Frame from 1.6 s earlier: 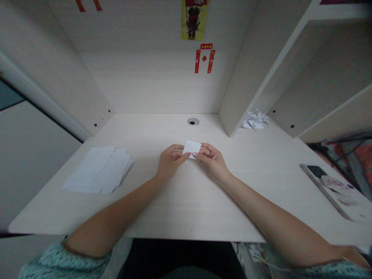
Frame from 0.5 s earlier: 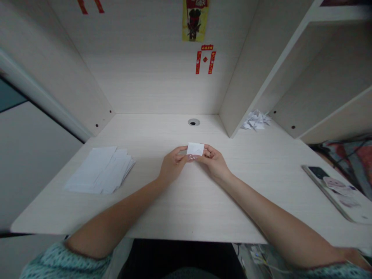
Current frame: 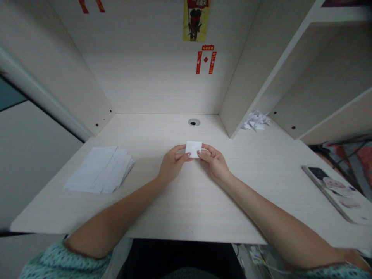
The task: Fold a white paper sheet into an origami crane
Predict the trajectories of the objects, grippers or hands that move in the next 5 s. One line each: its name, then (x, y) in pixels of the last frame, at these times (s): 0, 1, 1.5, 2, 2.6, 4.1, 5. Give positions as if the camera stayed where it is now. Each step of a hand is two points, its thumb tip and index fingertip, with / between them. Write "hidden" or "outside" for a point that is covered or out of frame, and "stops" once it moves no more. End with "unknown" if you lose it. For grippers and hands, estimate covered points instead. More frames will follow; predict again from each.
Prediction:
right hand: (198, 153)/(198, 146) (193, 159)/(192, 149) (194, 156)/(192, 155) (197, 153)/(196, 155) (196, 154)/(196, 153) (196, 154)/(195, 150) (197, 154)/(197, 149)

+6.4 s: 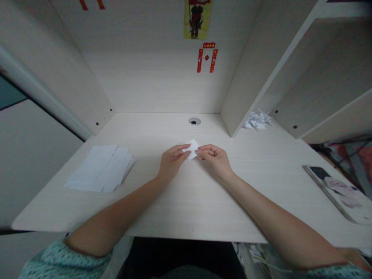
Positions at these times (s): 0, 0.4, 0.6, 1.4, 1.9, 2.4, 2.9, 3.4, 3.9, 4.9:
right hand: (197, 152)/(198, 151) (196, 153)/(198, 152) (196, 153)/(197, 152) (199, 150)/(200, 145) (199, 151)/(200, 143) (198, 152)/(198, 144) stops

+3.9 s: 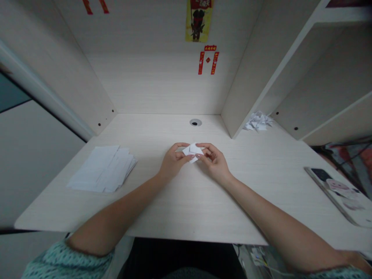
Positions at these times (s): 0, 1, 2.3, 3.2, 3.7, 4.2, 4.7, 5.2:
left hand: (195, 157)/(189, 148) (193, 155)/(190, 147) (193, 155)/(186, 141) (191, 155)/(192, 150) (192, 154)/(191, 149) (191, 153)/(187, 143) stops

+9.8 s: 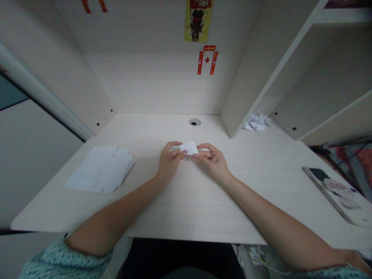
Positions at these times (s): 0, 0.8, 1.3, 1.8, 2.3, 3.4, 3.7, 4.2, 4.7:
small folded white paper: (189, 148) (195, 153) (189, 160) (191, 149) (193, 150) stops
left hand: (189, 153)/(182, 146) (192, 156)/(184, 145) (187, 153)/(185, 145) (190, 153)/(190, 143) (192, 156)/(193, 146) stops
right hand: (195, 155)/(198, 149) (199, 152)/(203, 147) (193, 160)/(191, 156) (199, 153)/(195, 146) (195, 156)/(193, 150) (196, 153)/(197, 155) stops

